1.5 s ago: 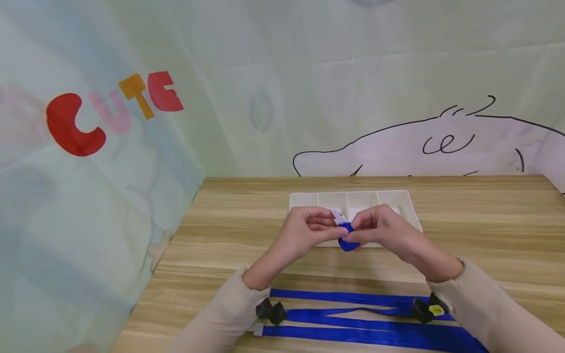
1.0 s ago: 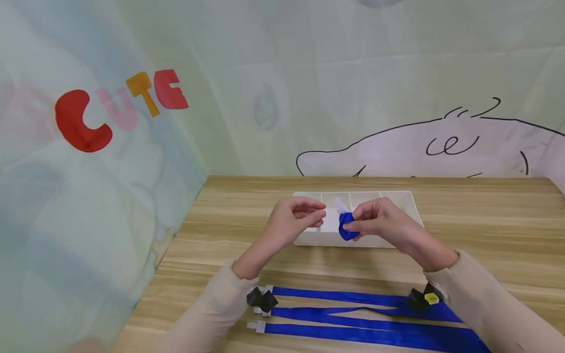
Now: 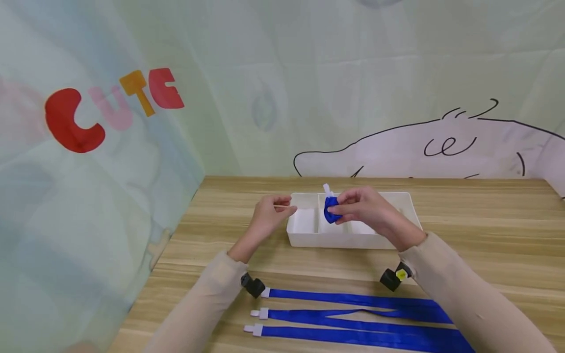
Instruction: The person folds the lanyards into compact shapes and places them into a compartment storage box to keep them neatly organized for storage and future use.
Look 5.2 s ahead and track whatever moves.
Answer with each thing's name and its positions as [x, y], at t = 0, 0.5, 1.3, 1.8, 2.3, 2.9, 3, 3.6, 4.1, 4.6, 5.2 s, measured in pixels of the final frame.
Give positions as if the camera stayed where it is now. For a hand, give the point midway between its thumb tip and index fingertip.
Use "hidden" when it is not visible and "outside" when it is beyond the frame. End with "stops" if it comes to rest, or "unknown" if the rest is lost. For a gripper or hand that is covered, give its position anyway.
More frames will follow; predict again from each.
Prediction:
blue lanyard with white clip: [331, 209] [323, 202] [308, 203] [303, 210] [300, 216] [301, 225] [301, 225] [300, 226] [302, 225] [305, 221] [305, 221]
right hand: [322, 209] [312, 203] [297, 204] [293, 210] [291, 214] [291, 212] [289, 211] [287, 214] [286, 210] [293, 202] [303, 201]

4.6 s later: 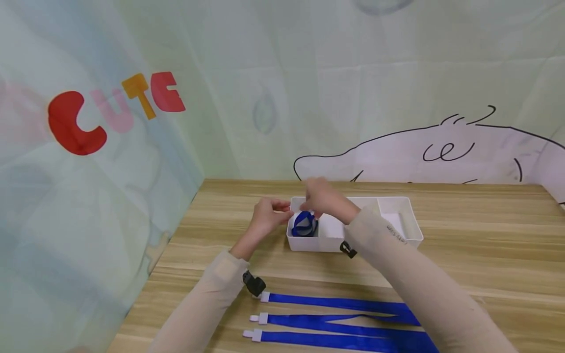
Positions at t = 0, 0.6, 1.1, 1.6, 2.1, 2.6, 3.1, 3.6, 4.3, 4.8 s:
left hand: [282, 209] [281, 209] [279, 207] [275, 212] [269, 228] [265, 261] [265, 277] [265, 288] [264, 295] [264, 296]
right hand: [293, 206] [303, 204] [314, 207] [339, 216] [371, 230] [414, 254] [442, 280] [459, 304] stops

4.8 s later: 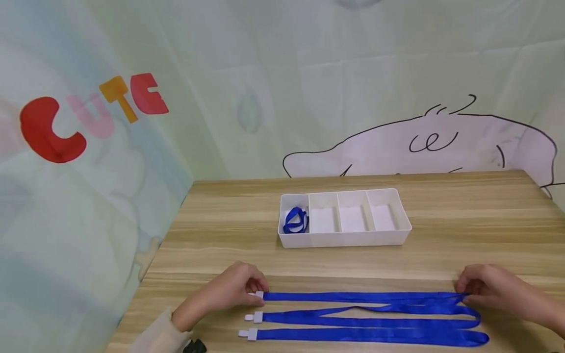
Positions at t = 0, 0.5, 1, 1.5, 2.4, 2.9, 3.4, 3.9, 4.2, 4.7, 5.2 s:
blue lanyard with white clip: [359, 297] [359, 297] [359, 288] [356, 282] [353, 270] [353, 263] [352, 270] [350, 273] [348, 280] [340, 287] [338, 289]
left hand: [257, 296] [253, 297] [250, 293] [247, 284] [237, 264] [236, 250] [239, 244] [244, 242] [253, 238] [267, 234] [285, 231]
right hand: [448, 295] [448, 293] [447, 287] [455, 283] [459, 276] [459, 274] [447, 266] [440, 263] [426, 260] [405, 254] [383, 248]

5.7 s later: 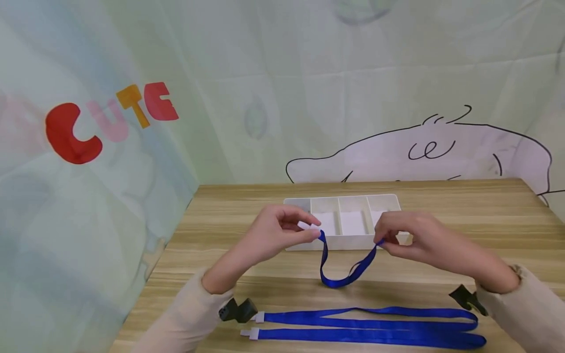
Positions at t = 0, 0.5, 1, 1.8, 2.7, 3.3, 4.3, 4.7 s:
blue lanyard with white clip: [337, 283] [341, 280] [339, 260] [333, 248] [337, 253] [341, 249] [339, 242] [340, 239]
left hand: [308, 230] [321, 230] [325, 226] [327, 223] [328, 221] [322, 220] [316, 214] [312, 211]
right hand: [366, 244] [351, 238] [335, 232] [331, 229] [328, 226] [330, 225] [333, 256] [340, 259]

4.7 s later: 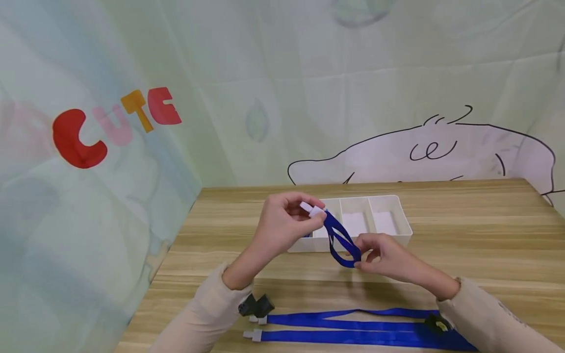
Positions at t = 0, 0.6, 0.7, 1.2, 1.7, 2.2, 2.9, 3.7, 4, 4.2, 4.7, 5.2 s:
blue lanyard with white clip: [341, 240] [345, 237] [346, 237] [349, 229] [352, 224] [353, 223] [351, 223] [350, 227] stops
left hand: [313, 213] [303, 210] [302, 210] [299, 210] [299, 213] [297, 214] [294, 215] [292, 220] [292, 221] [291, 220] [296, 219] [303, 221]
right hand: [341, 260] [361, 257] [364, 255] [374, 243] [379, 238] [383, 231] [388, 229] [391, 229] [385, 234] [385, 231] [382, 230] [374, 230]

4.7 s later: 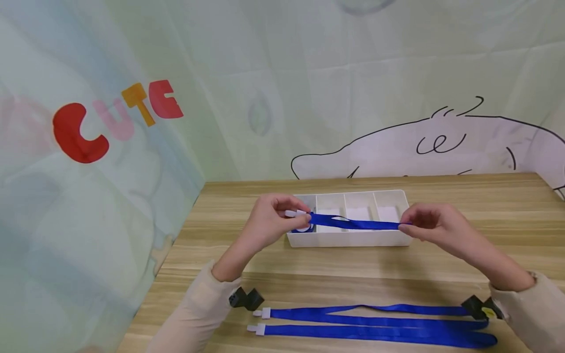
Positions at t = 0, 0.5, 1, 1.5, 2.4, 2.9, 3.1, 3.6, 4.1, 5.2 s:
blue lanyard with white clip: [352, 224] [352, 224] [350, 220] [342, 221] [338, 215] stops
left hand: [299, 216] [307, 217] [321, 219] [327, 220] [326, 219] [326, 219] [324, 219] [319, 218] [318, 216] [309, 212]
right hand: [387, 227] [379, 227] [357, 222] [334, 224] [329, 224] [328, 224] [327, 224] [340, 226] [344, 221] [350, 222]

